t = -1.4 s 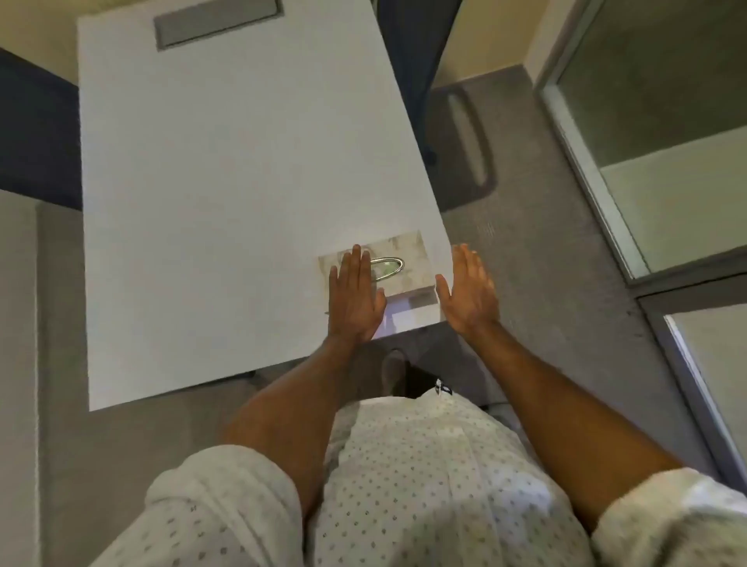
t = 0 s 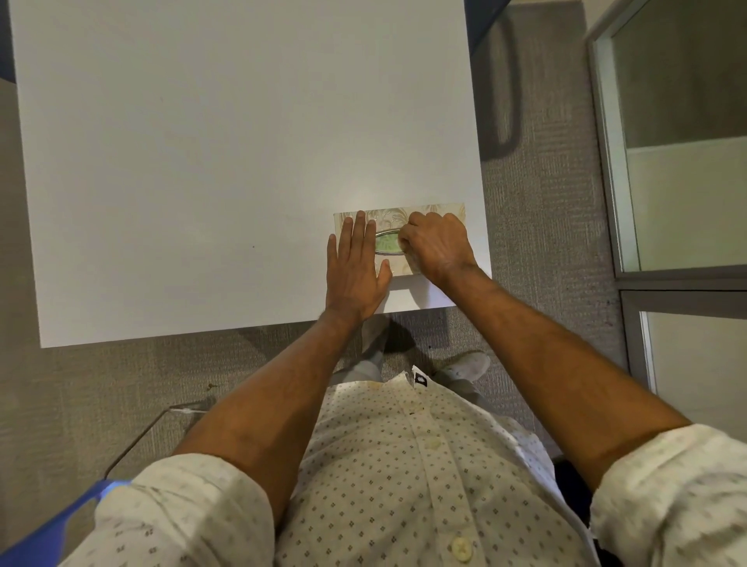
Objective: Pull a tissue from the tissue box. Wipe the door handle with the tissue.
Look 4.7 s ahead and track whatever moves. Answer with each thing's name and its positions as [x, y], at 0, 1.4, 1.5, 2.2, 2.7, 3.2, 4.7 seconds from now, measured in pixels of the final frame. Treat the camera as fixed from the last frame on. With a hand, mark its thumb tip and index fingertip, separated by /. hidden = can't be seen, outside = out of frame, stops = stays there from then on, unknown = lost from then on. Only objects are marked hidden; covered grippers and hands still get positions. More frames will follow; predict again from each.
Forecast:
white paper tissue: hidden [688, 277] outside outside outside outside outside
left hand: [383, 261]/[365, 222] [704, 240]/[684, 263] outside outside outside outside outside
right hand: [409, 241]/[410, 239] [744, 235]/[735, 231] outside outside outside outside outside

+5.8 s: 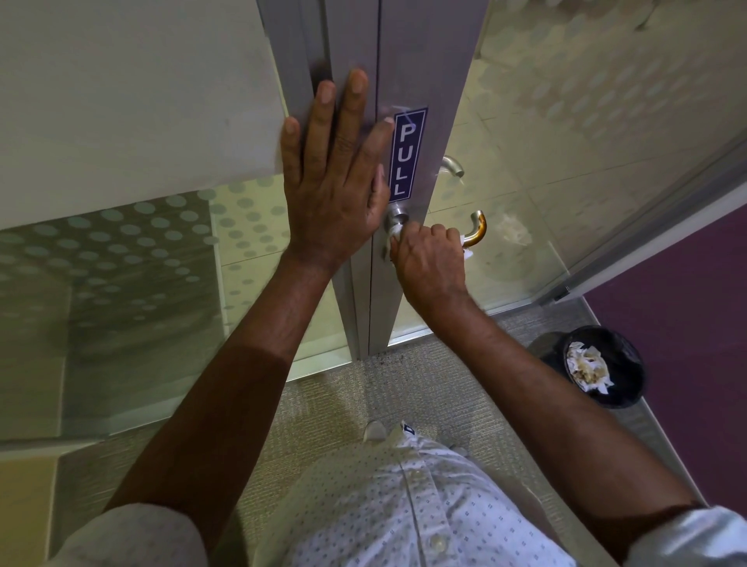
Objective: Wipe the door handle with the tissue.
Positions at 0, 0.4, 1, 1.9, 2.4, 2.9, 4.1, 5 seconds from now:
white paper tissue: [396, 237] [388, 238] [387, 236] [413, 249] [414, 251] [398, 258] [420, 263] [434, 265]
right hand: [406, 242]/[413, 242] [400, 231]/[412, 242] [394, 229]/[411, 239] [421, 250]/[425, 244] [420, 252]/[424, 244] [404, 247]/[426, 249] [425, 254]/[432, 246] [431, 258]/[449, 241]

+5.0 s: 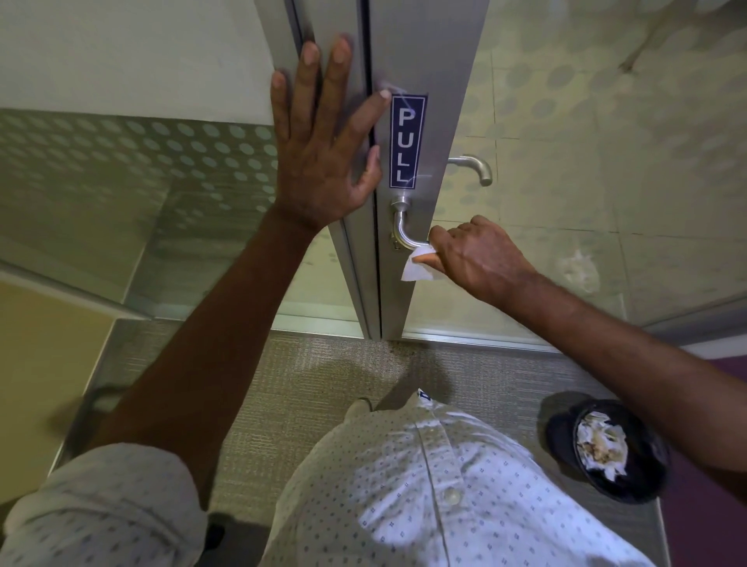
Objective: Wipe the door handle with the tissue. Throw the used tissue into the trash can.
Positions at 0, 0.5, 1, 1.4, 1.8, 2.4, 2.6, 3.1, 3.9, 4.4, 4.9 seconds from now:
white paper tissue: [421, 264] [440, 255] [455, 260] [438, 265] [445, 261] [448, 261] [450, 247] [461, 243] [478, 259] [539, 317] [680, 432]
left hand: [374, 130]/[368, 73] [376, 128]/[369, 70] [374, 130]/[368, 71] [370, 131]/[361, 73] [370, 131]/[368, 75] [370, 134]/[370, 70] [368, 134]/[366, 74] [368, 134]/[362, 76] [370, 133]/[368, 75] [477, 219]/[491, 167] [649, 403]/[663, 389]
right hand: [419, 256]/[447, 246] [437, 255]/[458, 247] [459, 249]/[457, 243] [440, 255]/[457, 251] [442, 258]/[467, 252] [455, 250]/[465, 247] [463, 226]/[465, 247] [482, 218]/[463, 231] [505, 239]/[480, 259] [547, 318]/[544, 315] [688, 440]/[685, 435]

